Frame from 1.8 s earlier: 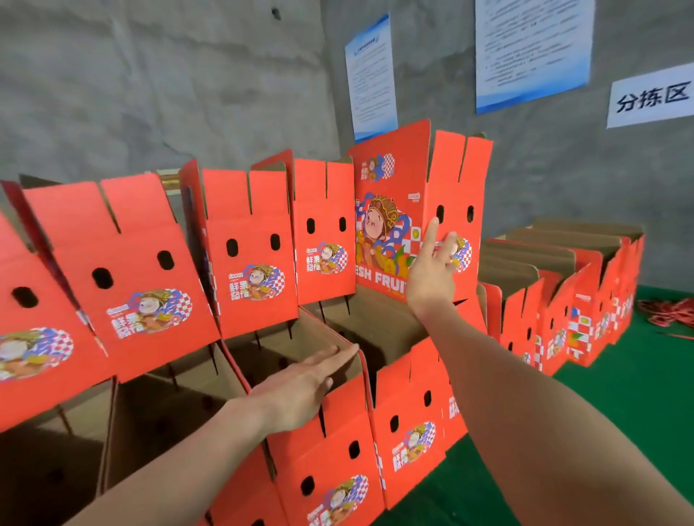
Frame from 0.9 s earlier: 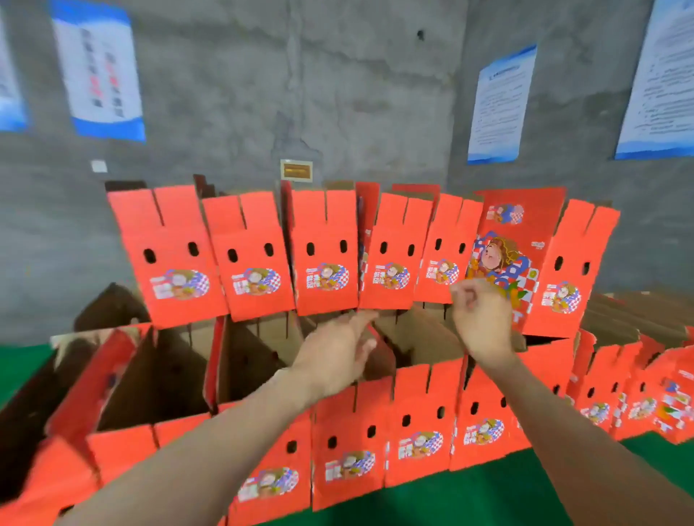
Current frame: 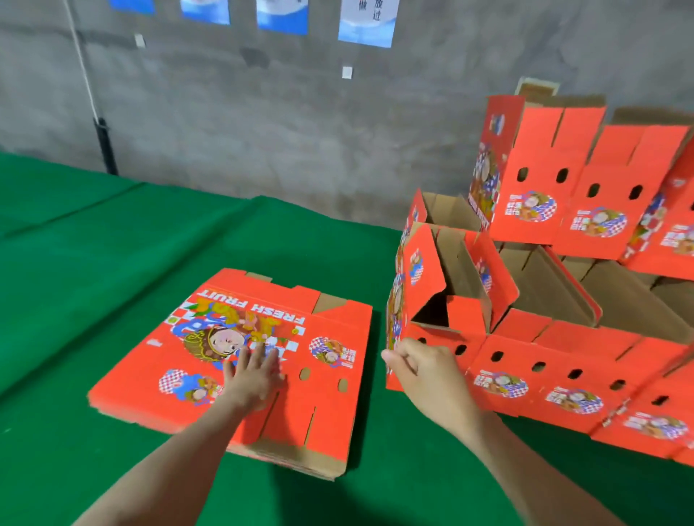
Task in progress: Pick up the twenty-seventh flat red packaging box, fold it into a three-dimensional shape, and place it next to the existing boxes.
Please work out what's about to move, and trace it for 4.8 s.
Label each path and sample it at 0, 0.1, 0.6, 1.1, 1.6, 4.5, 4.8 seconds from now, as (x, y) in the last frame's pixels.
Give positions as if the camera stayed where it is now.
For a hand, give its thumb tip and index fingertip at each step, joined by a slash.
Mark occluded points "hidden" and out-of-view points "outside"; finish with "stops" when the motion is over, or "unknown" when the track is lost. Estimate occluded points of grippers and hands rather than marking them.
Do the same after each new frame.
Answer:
red fruit packaging box: (244, 363) (247, 379) (276, 420) (329, 350) (546, 439) hidden (638, 468)
left hand: (281, 366)/(270, 340) (294, 392)/(281, 367) (225, 377)/(193, 360) (196, 295)/(202, 303) (386, 367)/(400, 365) unknown
right hand: (383, 352)/(406, 374) (378, 371)/(398, 389) (381, 397)/(383, 402) (489, 348)/(484, 348) (688, 395)/outside unknown

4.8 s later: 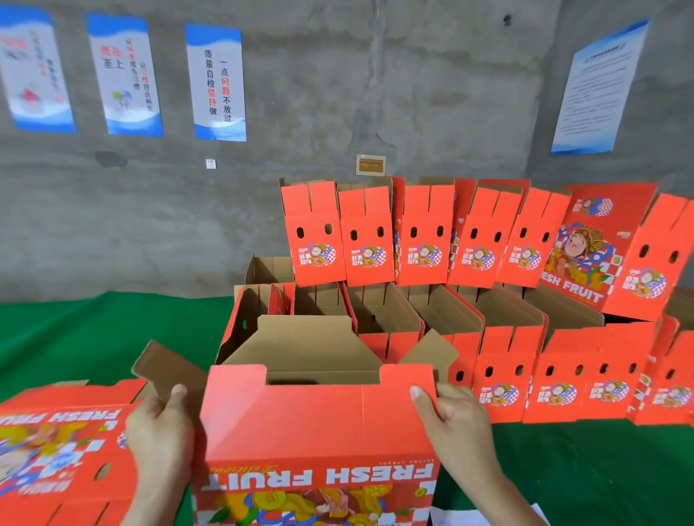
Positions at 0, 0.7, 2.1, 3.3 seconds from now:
red fruit packaging box: (314, 434) (312, 447) (307, 454) (310, 489)
left hand: (176, 387)/(187, 405) (220, 416)/(227, 366) (251, 392)/(263, 325) (277, 413)/(265, 363)
right hand: (410, 386)/(436, 433) (390, 398)/(384, 373) (375, 411)/(359, 357) (347, 404)/(351, 368)

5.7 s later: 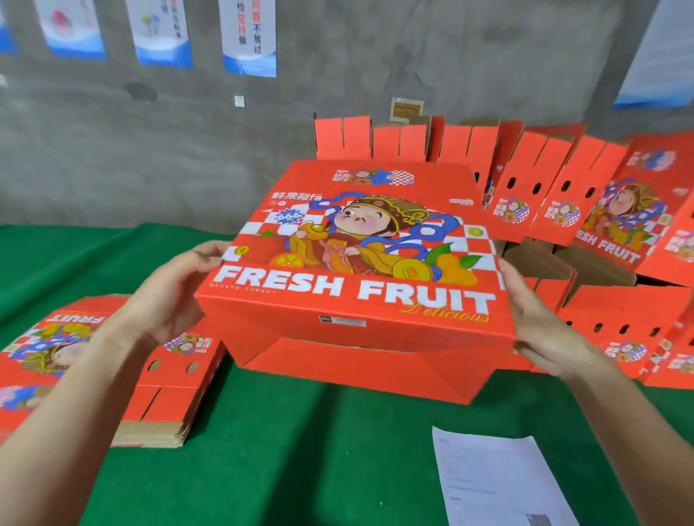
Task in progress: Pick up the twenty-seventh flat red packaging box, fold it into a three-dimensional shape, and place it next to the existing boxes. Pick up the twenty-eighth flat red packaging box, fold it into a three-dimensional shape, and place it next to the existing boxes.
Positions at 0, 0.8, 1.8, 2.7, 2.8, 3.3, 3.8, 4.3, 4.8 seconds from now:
red fruit packaging box: (358, 273) (492, 195) (617, 201) (609, 202) stops
red fruit packaging box: (71, 356) (71, 356) (71, 356) (71, 356) (71, 356) (71, 356) (71, 356) (85, 422) (115, 350)
left hand: (224, 266)/(252, 260) (428, 218)/(432, 186) (510, 274)/(518, 269) (494, 275)/(502, 258) (484, 268)/(488, 250) (220, 289)/(224, 280) (91, 368)/(90, 359) (89, 384)/(78, 365) (8, 329)/outside
right hand: (469, 327)/(471, 254) (596, 229)/(622, 214) (621, 217)/(646, 206) (595, 213)/(620, 184) (582, 204)/(604, 179) (388, 229)/(387, 232) (200, 331)/(200, 333) (215, 380)/(228, 376) (212, 309)/(207, 313)

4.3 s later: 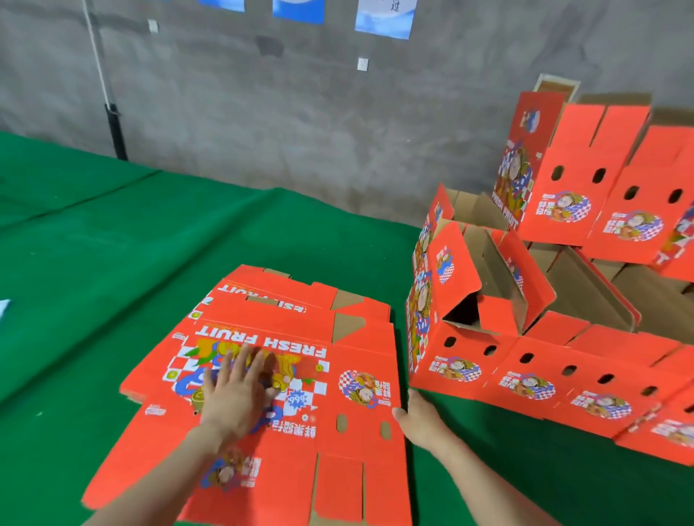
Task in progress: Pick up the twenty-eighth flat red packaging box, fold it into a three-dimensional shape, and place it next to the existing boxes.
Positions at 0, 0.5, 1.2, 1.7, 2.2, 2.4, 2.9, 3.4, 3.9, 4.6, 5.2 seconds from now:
red fruit packaging box: (266, 418) (317, 360) (571, 485) outside outside outside outside outside outside outside outside
left hand: (274, 380)/(259, 351) (225, 315)/(199, 320) (433, 364)/(447, 348) (502, 398)/(526, 381) (622, 443)/(597, 358) outside/(599, 482) (499, 404)/(524, 449) (521, 446)/(524, 361) (594, 430)/(619, 416) (579, 408)/(631, 359) (608, 412)/(616, 414)
right hand: (394, 407)/(400, 401) (432, 340)/(429, 344) outside outside outside outside outside outside outside outside outside

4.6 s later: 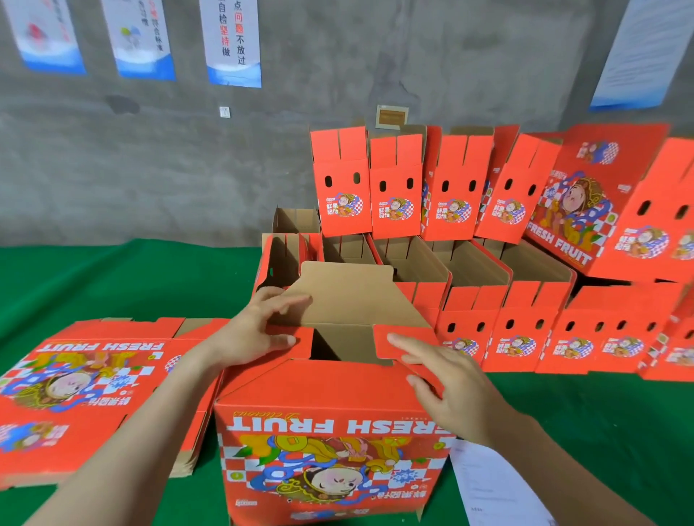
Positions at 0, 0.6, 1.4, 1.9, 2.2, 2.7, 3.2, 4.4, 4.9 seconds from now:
red fruit packaging box: (336, 410) (335, 418) (336, 418) (330, 430) (343, 422) (360, 339) (386, 271) (567, 193) (573, 207)
left hand: (290, 342)/(310, 297) (292, 336)/(301, 336) (306, 366)/(288, 312) (258, 355)/(262, 374) (256, 356)/(256, 349) (206, 366)/(219, 273) (263, 358)/(248, 275) (485, 213)/(491, 196) (548, 201)/(552, 197)
right hand: (410, 375)/(385, 332) (405, 333)/(404, 318) (383, 355)/(410, 321) (440, 356)/(425, 386) (443, 371)/(435, 398) (507, 319)/(463, 319) (469, 387)/(485, 267) (570, 232)/(582, 220) (543, 238)/(565, 213)

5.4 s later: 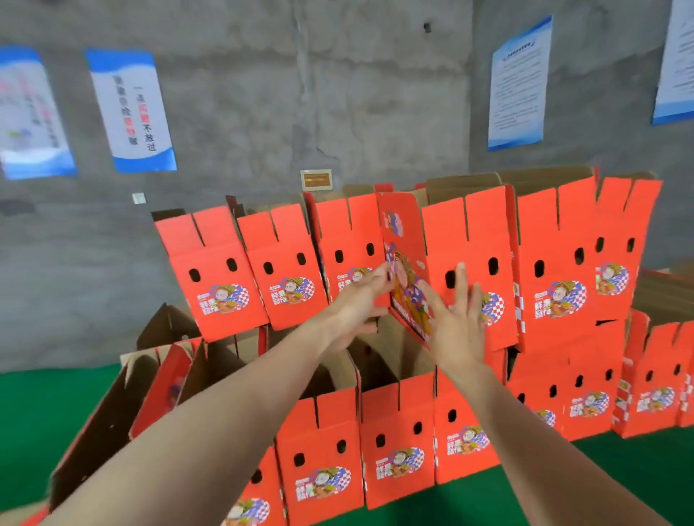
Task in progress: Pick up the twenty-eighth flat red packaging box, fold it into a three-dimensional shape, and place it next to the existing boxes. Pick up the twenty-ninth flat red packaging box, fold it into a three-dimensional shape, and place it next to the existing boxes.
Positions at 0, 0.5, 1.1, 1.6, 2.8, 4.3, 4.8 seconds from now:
left hand: (382, 264)/(399, 260) outside outside outside outside outside outside
right hand: (444, 322)/(425, 276) (306, 341)/(295, 333) outside outside outside outside outside

